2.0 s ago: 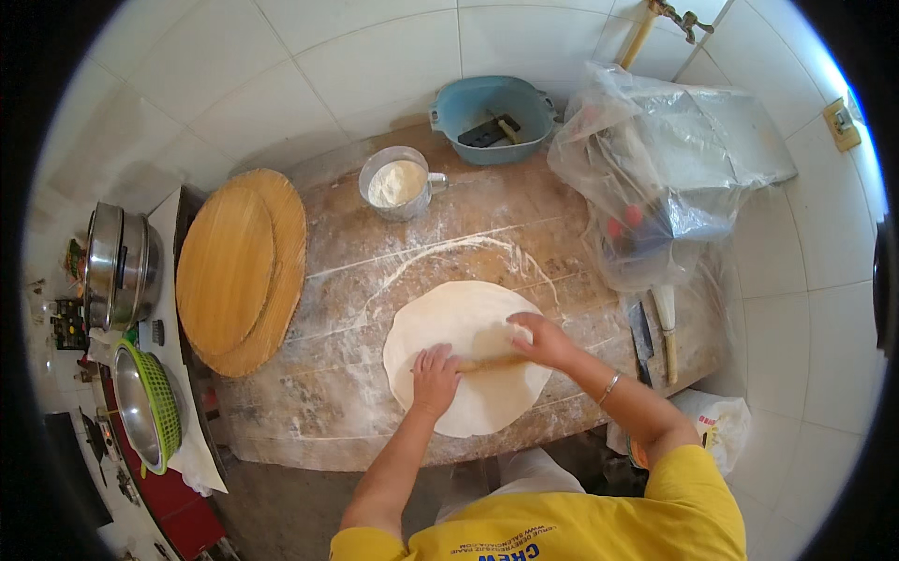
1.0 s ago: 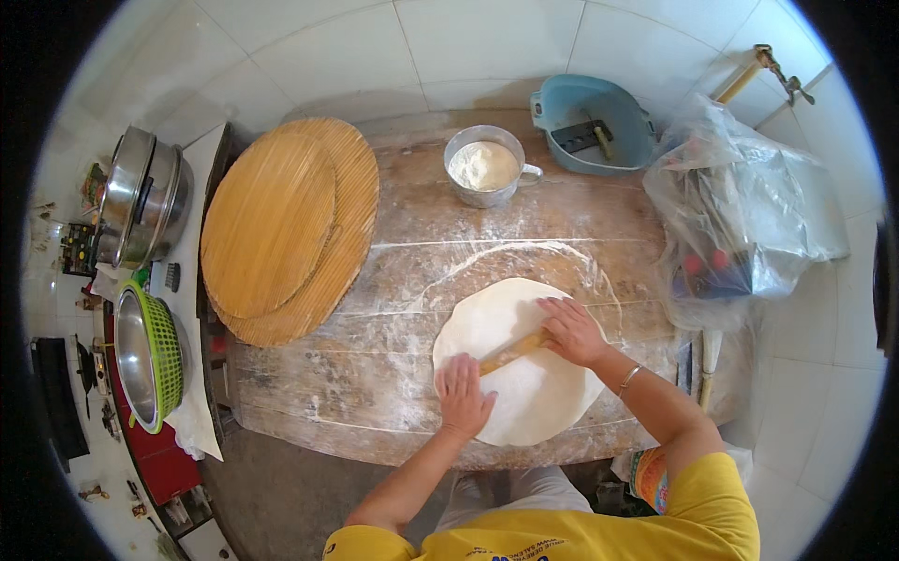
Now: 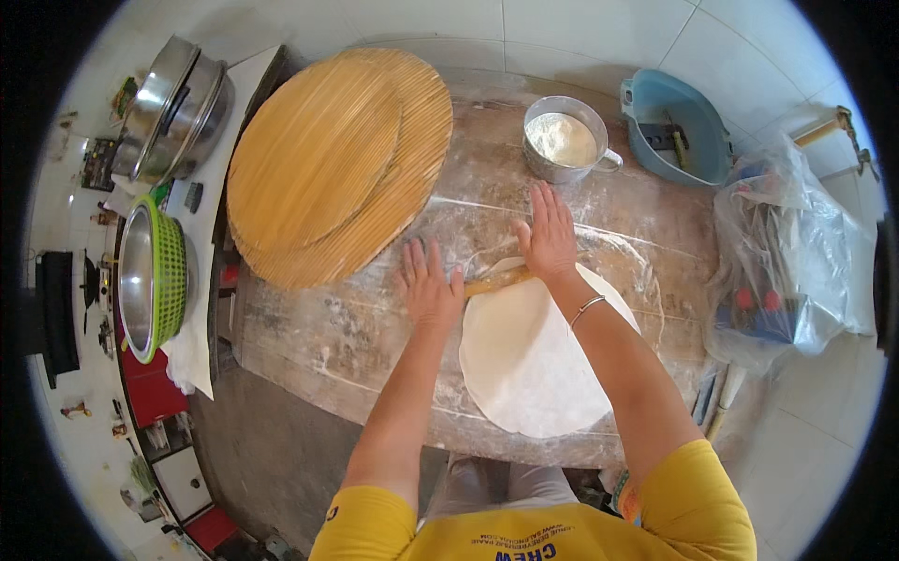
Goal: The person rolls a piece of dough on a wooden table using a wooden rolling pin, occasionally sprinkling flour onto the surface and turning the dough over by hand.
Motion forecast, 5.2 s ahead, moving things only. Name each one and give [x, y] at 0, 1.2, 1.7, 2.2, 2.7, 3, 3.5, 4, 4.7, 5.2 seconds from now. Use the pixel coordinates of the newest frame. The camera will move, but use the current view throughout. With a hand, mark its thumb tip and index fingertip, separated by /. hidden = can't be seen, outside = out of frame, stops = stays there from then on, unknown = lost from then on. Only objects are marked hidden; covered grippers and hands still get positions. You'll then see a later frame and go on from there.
wooden rolling pin: [497, 280] [480, 317] [507, 366] [512, 366] [483, 342] [520, 385] [500, 374] [516, 369] [505, 419] [514, 412]
round sheet of dough: [545, 346] [540, 349] [545, 342] [547, 338] [538, 340] [545, 337] [540, 332] [545, 334] [547, 333] [551, 326]
left hand: [459, 278]/[430, 248] [454, 326]/[413, 306] [503, 422]/[470, 391] [499, 416]/[475, 384] [441, 348]/[401, 328] [505, 418]/[474, 390] [478, 408]/[449, 377] [487, 346]/[453, 312] [487, 409]/[495, 370] [500, 397]/[512, 356]
right hand: [517, 223]/[536, 187] [478, 267]/[477, 220] [526, 361]/[507, 327] [535, 363]/[531, 332] [476, 299]/[475, 254] [547, 386]/[527, 350] [518, 382]/[514, 340] [540, 326]/[564, 287] [522, 441]/[543, 425] [526, 427]/[558, 409]

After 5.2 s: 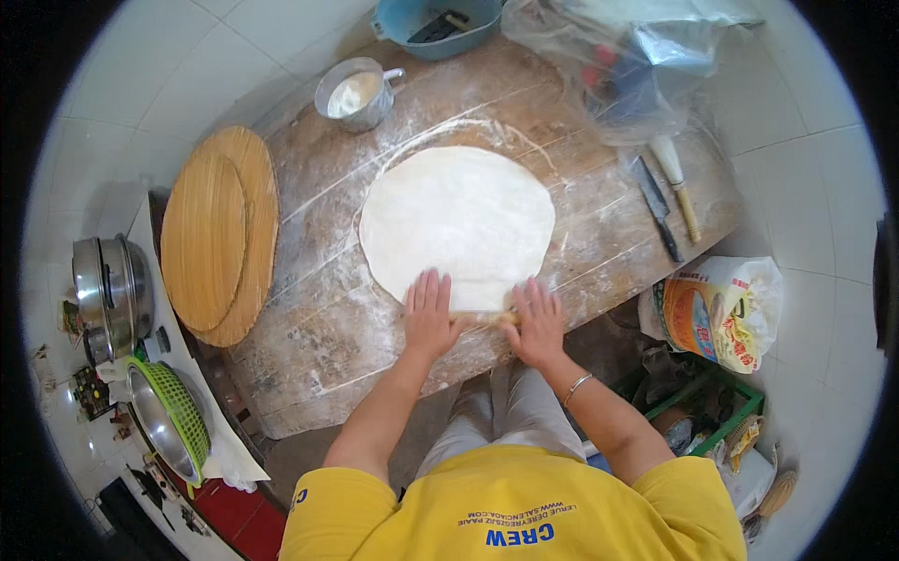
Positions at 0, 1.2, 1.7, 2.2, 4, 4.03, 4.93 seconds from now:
wooden rolling pin: [485, 320] [513, 294] [521, 224] [503, 205] [439, 172] [445, 179] [501, 214]
left hand: [465, 317]/[445, 276] [479, 323]/[470, 277] [497, 220]/[469, 184] [468, 214]/[452, 178] [412, 188]/[377, 178] [422, 201]/[386, 186] [471, 227]/[452, 194]
right hand: [508, 326]/[520, 291] [547, 303]/[557, 282] [548, 210]/[561, 176] [533, 182]/[542, 152] [467, 142]/[468, 113] [476, 156]/[476, 123] [539, 212]/[541, 185]

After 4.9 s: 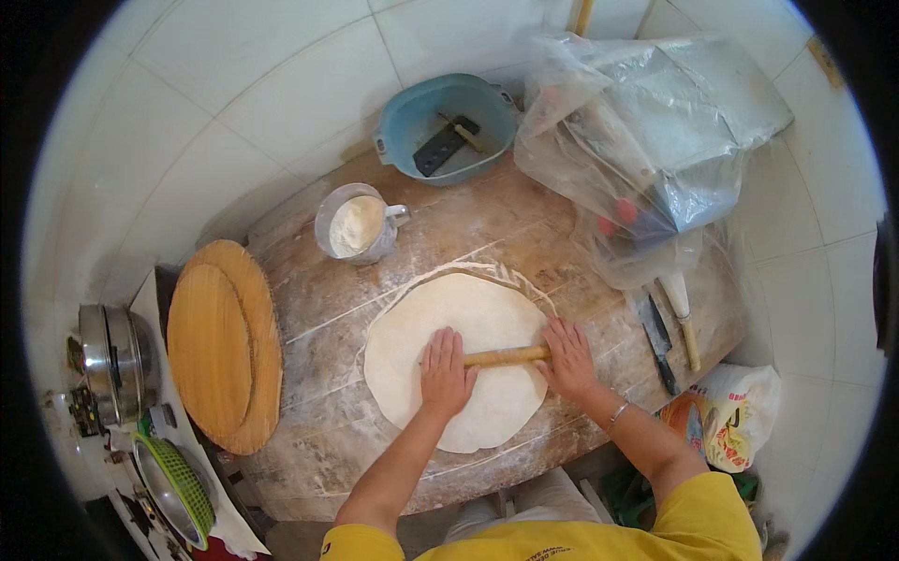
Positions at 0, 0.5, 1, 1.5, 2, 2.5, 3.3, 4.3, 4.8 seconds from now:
wooden rolling pin: [503, 356] [486, 274] [508, 338] [509, 302] [511, 320] [523, 328] [465, 339] [488, 382] [421, 288]
round sheet of dough: [458, 362] [460, 361] [460, 358] [460, 354] [461, 355] [458, 351] [456, 346] [460, 342] [464, 340]
left hand: [472, 366]/[455, 334] [450, 259]/[428, 232] [476, 348]/[461, 312] [487, 299]/[459, 267] [480, 325]/[460, 291] [507, 347]/[484, 313] [434, 333]/[405, 306] [465, 414]/[442, 384] [360, 286]/[332, 278]
right hand: [540, 354]/[545, 328] [510, 235]/[524, 207] [542, 333]/[553, 298] [536, 285]/[548, 253] [543, 299]/[554, 265] [553, 323]/[558, 291] [484, 300]/[499, 262] [526, 374]/[526, 352] [439, 237]/[451, 206]

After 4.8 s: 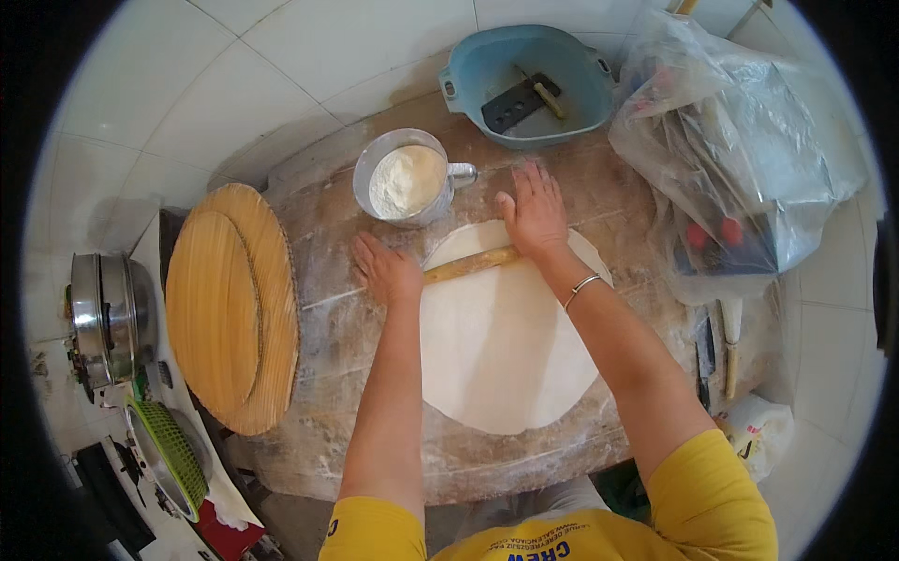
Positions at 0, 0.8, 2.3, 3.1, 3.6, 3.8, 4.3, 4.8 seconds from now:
wooden rolling pin: [469, 264] [473, 304] [460, 287] [486, 349] [486, 349] [486, 349] [489, 388] [486, 397]
round sheet of dough: [510, 328] [509, 327] [508, 317] [493, 308] [507, 345] [502, 388] [503, 402] [502, 405]
left hand: [397, 251]/[365, 239] [440, 303]/[407, 274] [406, 260]/[367, 244] [458, 384]/[463, 389] [433, 395]/[439, 398] [420, 422]/[415, 423] [463, 390]/[452, 361] [475, 403]/[469, 367]
right hand: [499, 208]/[517, 175] [507, 288]/[522, 247] [485, 231]/[501, 189] [589, 267]/[590, 270] [585, 376]/[585, 379] [578, 429]/[580, 429] [530, 410]/[532, 394] [519, 431]/[529, 395]

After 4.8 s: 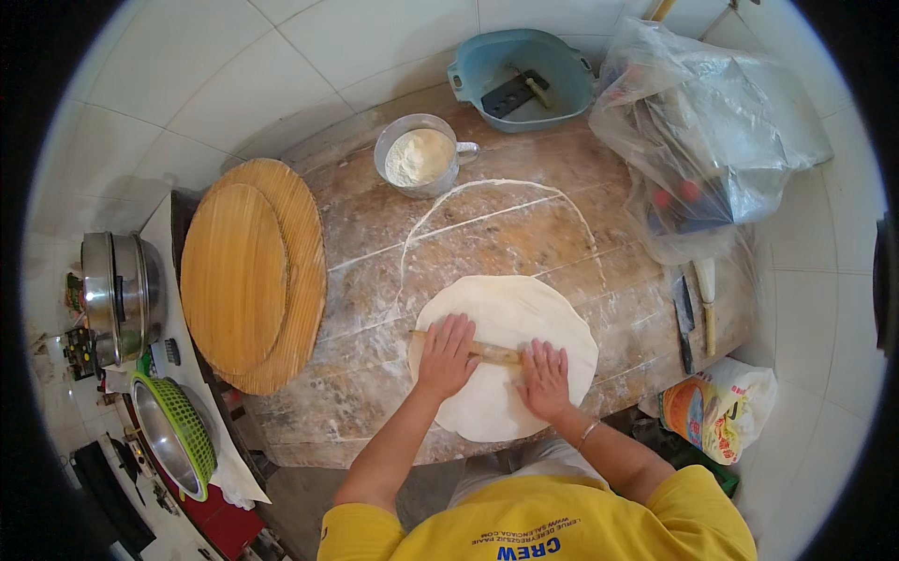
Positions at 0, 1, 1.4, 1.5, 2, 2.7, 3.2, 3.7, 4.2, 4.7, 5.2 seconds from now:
wooden rolling pin: [487, 352] [490, 314] [464, 265] [475, 303] [450, 290] [445, 316] [416, 311] [403, 318] [439, 343] [481, 350] [497, 347]
left hand: [478, 357]/[472, 321] [461, 324]/[439, 289] [433, 252]/[406, 224] [444, 305]/[422, 274] [425, 296]/[398, 271] [438, 344]/[403, 326] [397, 333]/[365, 324] [394, 347]/[356, 351] [440, 377]/[399, 386] [486, 393]/[442, 386] [510, 402]/[469, 391]
right hand: [520, 383]/[527, 347] [519, 314]/[531, 268] [490, 238]/[512, 197] [501, 300]/[514, 256] [469, 271]/[469, 233] [453, 290]/[441, 251] [411, 280]/[399, 238] [386, 288]/[367, 256] [423, 312]/[393, 293] [492, 331]/[456, 310] [510, 334]/[477, 307]

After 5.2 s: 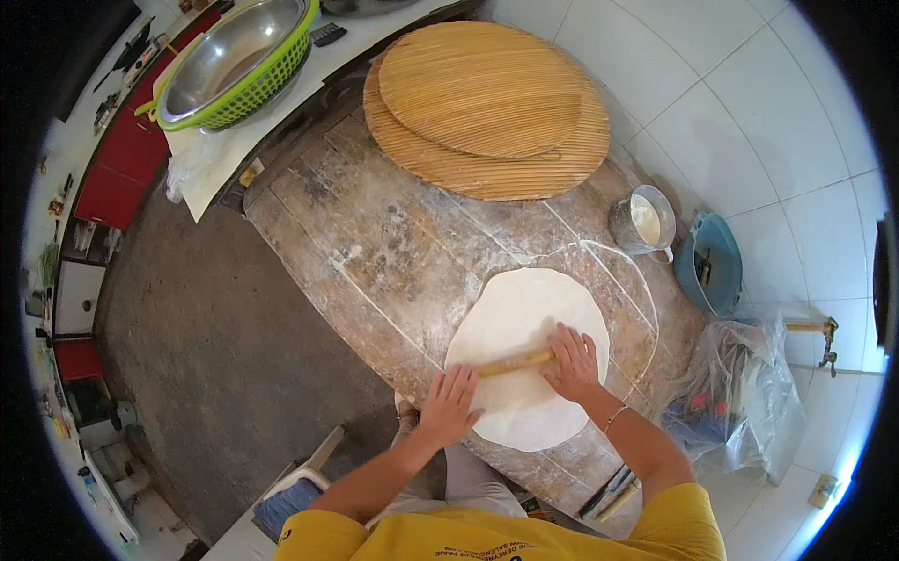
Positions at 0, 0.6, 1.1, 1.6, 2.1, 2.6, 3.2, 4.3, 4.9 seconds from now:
wooden rolling pin: [514, 363] [493, 351] [491, 338] [456, 310] [458, 319] [462, 344] [474, 357] [492, 352] [453, 367]
left hand: [480, 405]/[470, 365] [469, 378]/[450, 339] [464, 365]/[447, 325] [427, 322]/[392, 292] [430, 332]/[392, 304] [442, 363]/[415, 327] [456, 338]/[470, 305] [499, 314]/[528, 285] [460, 340]/[500, 315]
right hand: [538, 366]/[548, 327] [515, 345]/[522, 304] [520, 340]/[530, 302] [469, 264]/[482, 225] [467, 291]/[470, 249] [480, 333]/[489, 293] [506, 374]/[533, 349] [516, 375]/[553, 374] [451, 390]/[491, 397]

